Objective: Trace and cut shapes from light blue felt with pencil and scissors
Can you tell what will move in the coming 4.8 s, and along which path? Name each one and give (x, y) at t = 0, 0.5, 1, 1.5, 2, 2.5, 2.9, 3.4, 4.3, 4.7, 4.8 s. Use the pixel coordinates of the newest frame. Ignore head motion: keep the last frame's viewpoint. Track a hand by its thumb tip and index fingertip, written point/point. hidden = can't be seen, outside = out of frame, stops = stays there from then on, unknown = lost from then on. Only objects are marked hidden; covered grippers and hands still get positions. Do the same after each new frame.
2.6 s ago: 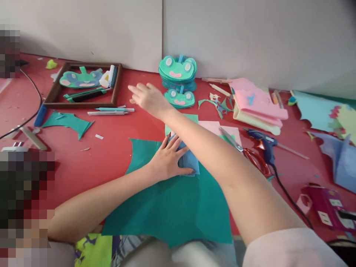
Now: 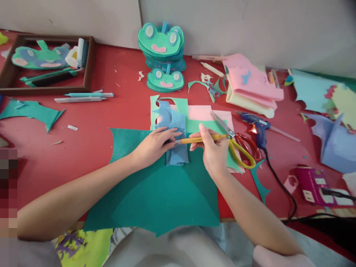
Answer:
yellow pen: (201, 139) (198, 141) (216, 122) (192, 133) (209, 141) (204, 145) (204, 144) stops
left hand: (176, 143)/(175, 146) (175, 146)/(177, 147) (180, 157)/(184, 135) (181, 156)/(181, 133) unknown
right hand: (202, 126)/(192, 135) (189, 131)/(186, 141) (219, 123)/(208, 112) (201, 128)/(192, 133) (188, 133)/(191, 143) (184, 138)/(191, 148) (184, 137)/(190, 149) (182, 138)/(189, 149) (183, 138)/(192, 149) (184, 135)/(191, 146) (184, 135)/(190, 147)

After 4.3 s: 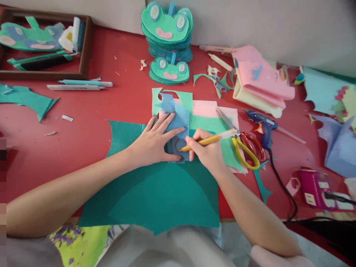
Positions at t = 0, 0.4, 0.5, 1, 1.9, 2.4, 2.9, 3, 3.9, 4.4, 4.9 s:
yellow pen: (207, 141) (210, 139) (209, 139) (208, 141) (210, 142) (210, 143) (211, 143) (213, 143) (213, 142) (218, 143) (216, 141)
right hand: (186, 134)/(195, 147) (188, 131)/(194, 144) (188, 131)/(194, 144) (186, 134)/(193, 145) (188, 133)/(194, 144) (188, 134)/(194, 144) (190, 134)/(196, 145) stops

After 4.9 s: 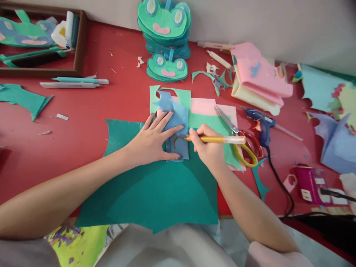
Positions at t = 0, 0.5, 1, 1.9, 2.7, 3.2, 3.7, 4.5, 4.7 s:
right hand: (190, 130)/(197, 143) (192, 130)/(200, 144) (192, 131)/(201, 144) (193, 133)/(203, 147) (192, 131)/(196, 146) (189, 133)/(198, 146) (192, 135)/(203, 149) (188, 137)/(200, 151) (188, 137)/(201, 151)

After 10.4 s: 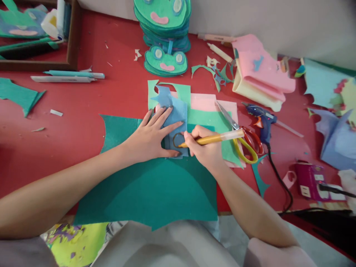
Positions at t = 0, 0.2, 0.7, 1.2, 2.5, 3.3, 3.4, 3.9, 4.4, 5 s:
yellow pen: (211, 139) (213, 138) (223, 132) (210, 133) (215, 134) (216, 133) (215, 134) (216, 134) (214, 134) (210, 116)
right hand: (184, 133)/(197, 146) (186, 133)/(200, 146) (196, 121)/(203, 135) (186, 124)/(193, 139) (192, 125)/(200, 139) (193, 124)/(202, 139) (192, 125)/(202, 139) (191, 128)/(202, 142) (194, 127)/(203, 143) (197, 116)/(198, 113)

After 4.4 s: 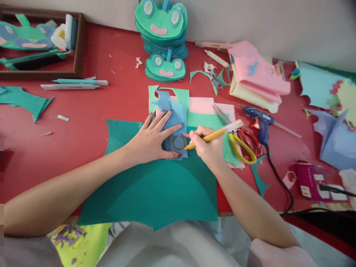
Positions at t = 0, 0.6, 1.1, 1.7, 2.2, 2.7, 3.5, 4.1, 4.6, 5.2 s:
yellow pen: (212, 136) (208, 118) (176, 86) (185, 86) (185, 86) (185, 86) (185, 86) hidden hidden hidden
folded light blue felt piece: (176, 125) (176, 125) (176, 125) (176, 125) (176, 125) (176, 125) (176, 125) (180, 126) (208, 111) (221, 101)
scissors with yellow and red handles: (236, 133) (236, 133) (236, 133) (236, 133) (236, 137) (229, 137) (209, 137) (208, 125) (274, 126) (319, 133)
right hand: (193, 129)/(202, 144) (196, 119)/(197, 116) (184, 84)/(189, 86) (226, 116)/(225, 116) (234, 138)/(238, 128) unknown

